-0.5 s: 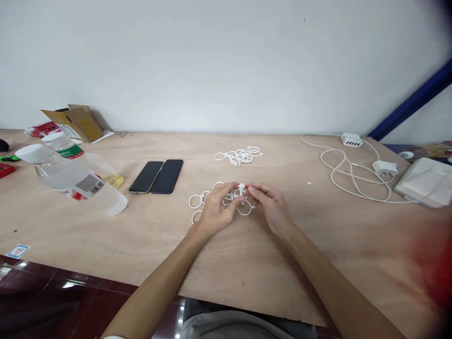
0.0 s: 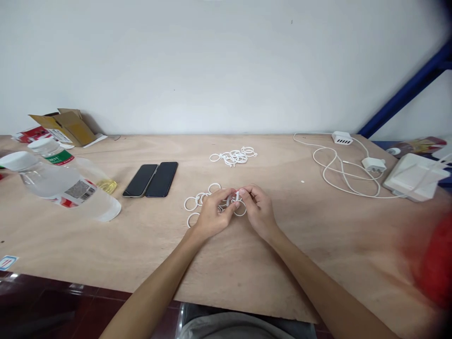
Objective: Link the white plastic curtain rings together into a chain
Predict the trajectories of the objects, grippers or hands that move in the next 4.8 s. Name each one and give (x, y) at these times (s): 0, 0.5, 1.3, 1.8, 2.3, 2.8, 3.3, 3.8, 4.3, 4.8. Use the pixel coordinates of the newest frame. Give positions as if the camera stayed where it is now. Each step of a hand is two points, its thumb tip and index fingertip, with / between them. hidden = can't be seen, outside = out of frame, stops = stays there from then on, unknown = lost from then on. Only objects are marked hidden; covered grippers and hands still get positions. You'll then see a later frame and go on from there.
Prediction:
white plastic curtain ring: (238, 196) (249, 193) stops
white plastic curtain ring: hidden (238, 161) (239, 168) (249, 171) (252, 172) (257, 170) (258, 168) (257, 169) (238, 177) (234, 186)
white plastic curtain ring: hidden hidden (243, 179) (245, 180) (246, 169) (251, 169) (247, 170) (244, 170) stops
left hand: (239, 202)/(241, 194) (225, 201)/(233, 187) (223, 200)/(228, 186) (240, 184)/(240, 175) (248, 174)/(248, 174) (261, 171)/(252, 168) (266, 178)/(262, 179) (245, 173)/(248, 172) (247, 180)/(238, 168) (238, 190)/(238, 190)
right hand: (242, 189)/(237, 196) (233, 164)/(232, 159) (242, 164)/(243, 169) (255, 171)/(252, 177) (262, 170)/(260, 178) (268, 170)/(265, 176) (266, 166)/(268, 173) (267, 168)/(268, 173) (245, 181)/(241, 182) (250, 178)/(244, 181)

